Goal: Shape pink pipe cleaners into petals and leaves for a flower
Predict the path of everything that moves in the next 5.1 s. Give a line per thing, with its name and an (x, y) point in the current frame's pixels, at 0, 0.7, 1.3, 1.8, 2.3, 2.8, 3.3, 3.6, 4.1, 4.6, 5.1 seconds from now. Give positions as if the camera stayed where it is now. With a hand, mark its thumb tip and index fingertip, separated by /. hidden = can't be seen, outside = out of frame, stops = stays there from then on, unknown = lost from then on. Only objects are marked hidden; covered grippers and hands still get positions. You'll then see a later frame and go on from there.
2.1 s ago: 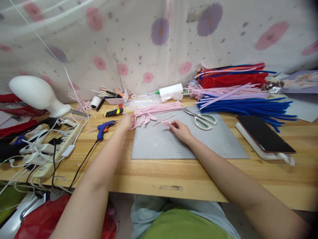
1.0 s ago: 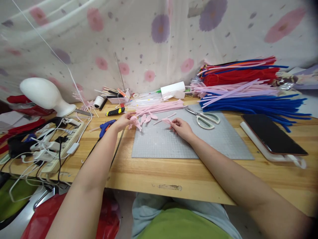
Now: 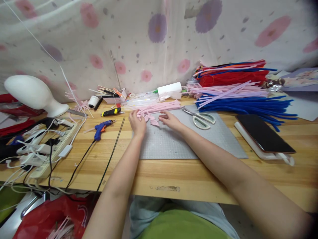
pink pipe cleaner flower: (140, 115) (129, 123) stops
pile of pink petals: (147, 117) (139, 119) stops
short pink pipe cleaner: (160, 119) (157, 118) (155, 122) (164, 126) stops
pink pipe cleaner: hidden hidden hidden hidden (159, 106) (158, 99) (158, 95) (161, 106) (163, 119) (164, 123) (166, 125)
left hand: (141, 117)/(140, 110) (155, 125)/(155, 122) (149, 124)/(154, 120) (156, 123)/(158, 123) (156, 122)/(156, 116) (154, 121)/(153, 115) (147, 108)/(137, 97) (147, 112)/(142, 103) (159, 115)/(162, 118) (162, 121)/(166, 121) (170, 129)/(171, 127)
right hand: (159, 118)/(159, 113) (173, 106)/(172, 107) (175, 107)/(173, 107) (179, 106)/(177, 106) (175, 105)/(175, 105) (177, 93)/(178, 95) (187, 99)/(184, 103) (187, 104)/(183, 107) (168, 120)/(166, 122) (165, 122)/(164, 125) (165, 125)/(169, 127)

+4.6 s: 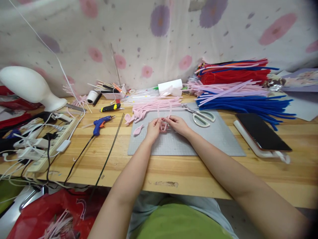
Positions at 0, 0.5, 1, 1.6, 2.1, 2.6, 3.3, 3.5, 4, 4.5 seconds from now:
pink pipe cleaner: (164, 119) (165, 121) (166, 121) (160, 118) (164, 118) (172, 118) (174, 120) (174, 121) (164, 115) (149, 110)
left hand: (162, 118)/(166, 118) (169, 126)/(171, 124) (169, 127)/(170, 125) (162, 123)/(162, 123) (166, 125)/(167, 122) (168, 129)/(172, 126) (172, 131)/(175, 128) (172, 131)/(175, 129) (165, 125)/(164, 120) (156, 120)/(151, 119)
right hand: (165, 119)/(163, 122) (164, 122)/(168, 125) (163, 122)/(168, 125) (199, 121)/(201, 117) (186, 105)/(182, 103) (176, 108)/(173, 108) (179, 105)/(178, 106) (180, 105)/(179, 106) (196, 116)/(196, 114) (199, 120)/(202, 118)

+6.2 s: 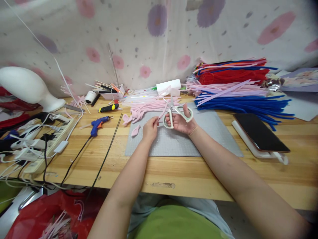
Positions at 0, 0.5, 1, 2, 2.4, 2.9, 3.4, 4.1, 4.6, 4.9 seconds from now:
white-handled scissors: (175, 112) (179, 110) (185, 108) (200, 115) stops
pink pipe cleaner: (163, 112) (162, 112) (152, 112) (161, 113) (162, 119) (164, 118) (166, 122) (166, 122) (165, 122) (169, 123)
left hand: (157, 121)/(160, 119) (153, 119)/(157, 118) (146, 118)/(149, 118) (155, 118)/(157, 119) (155, 120)/(149, 112) (160, 122)/(163, 120) (165, 122)/(166, 123) (168, 124)/(167, 123) (169, 126)/(169, 125) (171, 129)/(171, 129)
right hand: (185, 103)/(168, 114) (190, 100)/(173, 111) (183, 103)/(181, 110) (176, 115)/(174, 106) (173, 119)/(171, 118) (169, 119)/(169, 121) (168, 116)/(171, 119) (167, 117)/(169, 119) (166, 119)/(167, 119) (172, 120)/(165, 121)

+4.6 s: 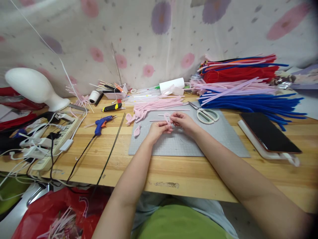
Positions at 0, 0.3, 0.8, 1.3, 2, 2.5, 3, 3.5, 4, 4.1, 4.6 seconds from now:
short pink pipe cleaner: (156, 121) (156, 121) (156, 121) (156, 121) (156, 121) (156, 121) (164, 123) (173, 116) (167, 114) (166, 114) (171, 119)
pink pipe cleaner: (168, 121) (173, 122) (174, 121) (175, 122) (176, 123) (164, 116) (156, 117) hidden hidden hidden hidden
left hand: (173, 126)/(172, 124) (175, 128)/(175, 128) (176, 127)/(176, 127) (177, 128)/(177, 128) (179, 129)/(176, 129) (166, 122)/(165, 122) (154, 118)/(152, 112) (164, 124)/(165, 123) (166, 119)/(166, 120) (166, 119)/(165, 119) (164, 119)/(162, 114)
right hand: (170, 118)/(171, 118) (175, 119)/(168, 120) (175, 114)/(172, 118) (175, 114)/(173, 117) (175, 113)/(175, 117) (178, 110)/(176, 113) (173, 121)/(174, 122) (181, 109)/(183, 110) (168, 121)/(170, 122) (167, 121)/(169, 123) (171, 118)/(173, 120)

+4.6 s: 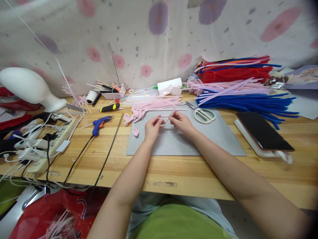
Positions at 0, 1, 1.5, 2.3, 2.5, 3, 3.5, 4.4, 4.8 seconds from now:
short pink pipe cleaner: (168, 119) (169, 122) (168, 122) (168, 122) (169, 123) (172, 122) (173, 121) (161, 116) (159, 121)
left hand: (162, 119)/(160, 114) (170, 124)/(169, 124) (171, 124)/(170, 124) (172, 128)/(172, 129) (173, 130)/(173, 130) (173, 128)/(174, 127) (174, 128)/(173, 127) (164, 121)/(162, 120) (157, 121)/(156, 120)
right hand: (169, 118)/(171, 120) (168, 120)/(170, 121) (167, 119)/(168, 121) (169, 121)/(167, 121) (171, 120)/(164, 122) (173, 116)/(170, 117) (175, 114)/(174, 116) (176, 110)/(176, 111) (180, 115)/(181, 117)

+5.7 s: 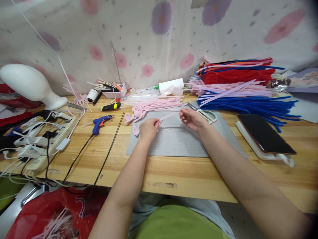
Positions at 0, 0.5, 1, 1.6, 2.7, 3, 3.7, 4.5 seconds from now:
short pink pipe cleaner: (170, 116) (164, 115) (166, 119) (168, 120) (174, 121) (174, 120) (175, 121) (179, 129)
left hand: (159, 121)/(159, 121) (164, 118)/(164, 119) (168, 120)/(167, 121) (171, 123)/(171, 124) (173, 126)/(175, 127) (174, 125)/(176, 127) (175, 125)/(175, 128) (156, 122)/(155, 123)
right hand: (181, 111)/(182, 112) (165, 122)/(168, 124) (167, 121)/(169, 121) (169, 122)/(171, 120) (176, 115)/(173, 114) (176, 114)/(174, 114) (177, 113)/(176, 114) (177, 118)/(175, 115)

